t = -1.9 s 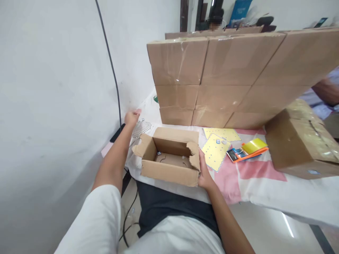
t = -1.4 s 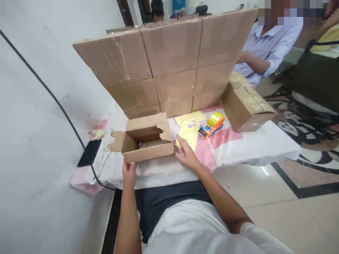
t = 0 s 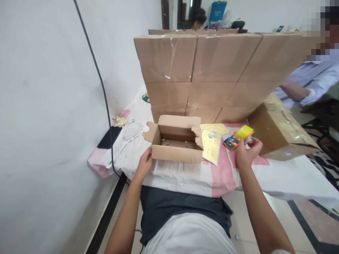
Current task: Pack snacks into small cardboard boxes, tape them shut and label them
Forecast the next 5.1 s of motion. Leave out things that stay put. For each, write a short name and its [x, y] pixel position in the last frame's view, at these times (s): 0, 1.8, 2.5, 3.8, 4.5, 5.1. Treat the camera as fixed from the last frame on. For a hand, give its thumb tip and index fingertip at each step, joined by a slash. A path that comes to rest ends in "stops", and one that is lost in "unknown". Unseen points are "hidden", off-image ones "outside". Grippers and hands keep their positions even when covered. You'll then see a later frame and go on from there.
small cardboard box: [176, 143] [181, 153] [173, 144] [188, 145] stops
green and white snack bag: [146, 98] [136, 88] [179, 82] [190, 145] [190, 145] hidden
left hand: [152, 153]/[154, 147] [123, 36]/outside [204, 155]/[198, 146] [172, 146]/[152, 138] [178, 163]/[176, 142] [172, 143]/[163, 131]
right hand: [241, 142]/[248, 139] [205, 165]/[225, 124] [177, 112]/[182, 101] [202, 138]/[197, 131] [218, 142]/[207, 132] [214, 134]/[210, 126]

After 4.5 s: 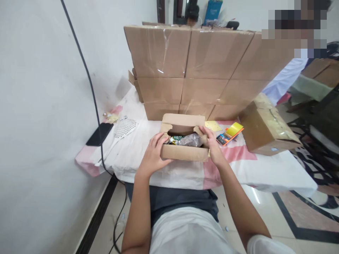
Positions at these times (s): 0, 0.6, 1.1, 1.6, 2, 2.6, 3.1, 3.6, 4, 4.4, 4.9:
small cardboard box: [184, 141] [182, 139] [185, 140] [181, 133] [176, 133] stops
orange tape dispenser with yellow roll: [230, 133] [230, 133] [230, 133] [227, 132] [227, 134] [228, 135] [230, 138] [226, 139] [221, 136] [222, 139] [225, 134]
strip of clear tape: hidden hidden hidden hidden hidden hidden [221, 156] [220, 158] [217, 153] [214, 151] [212, 142]
left hand: [172, 158]/[169, 137] [165, 138]/[156, 126] [182, 144]/[185, 136] [181, 134]/[181, 127] [213, 149]/[217, 142] [223, 146]/[224, 148] [220, 152]/[221, 156] [220, 154]/[220, 159] [219, 148]/[219, 151] [219, 148]/[222, 148] [217, 147]/[213, 134]
right hand: [211, 137]/[200, 127] [207, 130]/[203, 122] [214, 132]/[201, 134] [227, 126]/[226, 126] [231, 127]/[227, 127] [242, 129]/[228, 131] [250, 128]/[234, 130] [246, 127]/[232, 130] [232, 129]/[219, 132] [231, 129]/[216, 134] [223, 133]/[226, 130]

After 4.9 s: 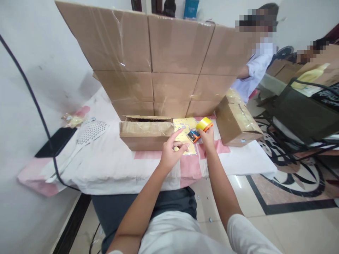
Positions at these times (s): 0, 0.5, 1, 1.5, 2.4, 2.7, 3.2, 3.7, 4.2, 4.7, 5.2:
strip of clear tape: [183, 140] [169, 133] [146, 127] [123, 122] [123, 126] [126, 125] [125, 127] [132, 125] [132, 127] [132, 124] [132, 124]
left hand: [188, 144]/[185, 131] [174, 142]/[164, 121] [148, 143]/[145, 129] [125, 122]/[130, 118] [125, 128]/[123, 114] [123, 127]/[123, 115] [122, 130]/[121, 119] [133, 136]/[133, 128] [130, 136]/[132, 129] [125, 138]/[120, 130] [119, 142]/[113, 136]
right hand: [198, 129]/[201, 125] [176, 136]/[175, 134] [149, 116]/[156, 124] [113, 119]/[121, 123] [112, 119]/[121, 122] [123, 117]/[126, 121] [123, 119]/[125, 122] [129, 114]/[136, 105] [125, 116]/[131, 118] [189, 117]/[188, 121] [181, 128]/[179, 129]

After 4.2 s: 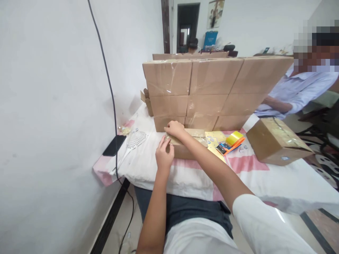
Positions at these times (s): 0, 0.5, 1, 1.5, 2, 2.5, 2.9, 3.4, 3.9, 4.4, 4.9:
small blue and white label sticker: [210, 139] [210, 139] [208, 139] [219, 144] [218, 159] [224, 168] [225, 173] [223, 170] [228, 173] [228, 182] [231, 185]
left hand: [170, 145]/[171, 139] [166, 146]/[161, 140] [160, 149]/[154, 144] [171, 155]/[169, 153] [213, 159]/[211, 163] [221, 167]/[218, 171] [223, 174]/[221, 178] [218, 174]/[219, 177] [219, 177]/[219, 182] [214, 172]/[219, 176] [228, 187]/[226, 191]
right hand: [165, 128]/[168, 130] [219, 131]/[217, 134] [210, 142]/[207, 142] [217, 142]/[218, 145] [218, 158]/[219, 157] [223, 174]/[223, 171] [227, 178]/[225, 177] [228, 178]/[226, 177] [232, 176]/[230, 173] [232, 180]/[229, 187] [231, 177]/[235, 186]

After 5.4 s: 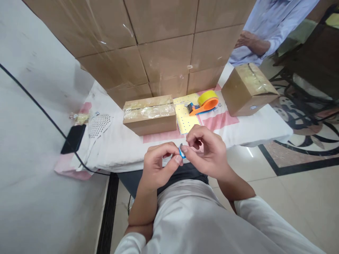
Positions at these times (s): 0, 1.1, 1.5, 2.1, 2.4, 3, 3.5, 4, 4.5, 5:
small cardboard box: [150, 115] [150, 115] [150, 115] [150, 115] [150, 115] [150, 115] [150, 115] [150, 115] [144, 116] [140, 118]
small blue and white label sticker: [182, 152] [171, 152] [171, 153] [167, 152] [167, 153] [164, 153] [168, 158] [183, 107] [176, 110] [172, 117]
left hand: [181, 156]/[181, 161] [171, 160]/[177, 160] [172, 161]/[176, 164] [167, 158]/[168, 164] [166, 159]/[167, 165] [163, 160]/[163, 166] [167, 161]/[165, 169] [152, 122]/[153, 124] [126, 114]/[120, 108] [123, 114]/[117, 110]
right hand: [183, 147]/[189, 148] [183, 156]/[175, 162] [179, 157]/[175, 165] [174, 158]/[173, 163] [173, 156]/[172, 164] [172, 160]/[168, 164] [170, 159]/[167, 159] [181, 106]/[187, 111] [173, 108]/[176, 114] [173, 117]/[174, 120]

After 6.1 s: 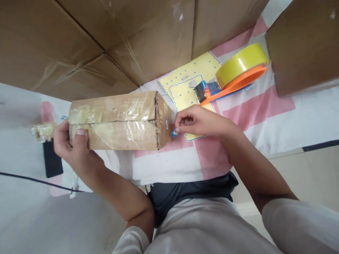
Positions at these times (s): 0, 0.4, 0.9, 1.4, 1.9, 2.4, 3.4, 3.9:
small cardboard box: [120, 122] [122, 119] [120, 126] [181, 154] outside outside outside outside
small blue and white label sticker: [174, 133] [183, 114] stops
larger taped cardboard box: [306, 46] [306, 46] [306, 46] [306, 46] [306, 46] outside outside outside
left hand: [86, 134]/[73, 122] [87, 131]/[76, 119] [87, 136]/[73, 125] [106, 147]/[116, 135] [123, 141]/[131, 133] [129, 141]/[136, 134] [136, 142]/[141, 135] [136, 143]/[141, 136]
right hand: [177, 130]/[181, 132] [189, 112]/[186, 109] [160, 152]/[157, 101] [215, 203]/[266, 151] outside [337, 120]/outside [326, 48]/outside [319, 42]/outside

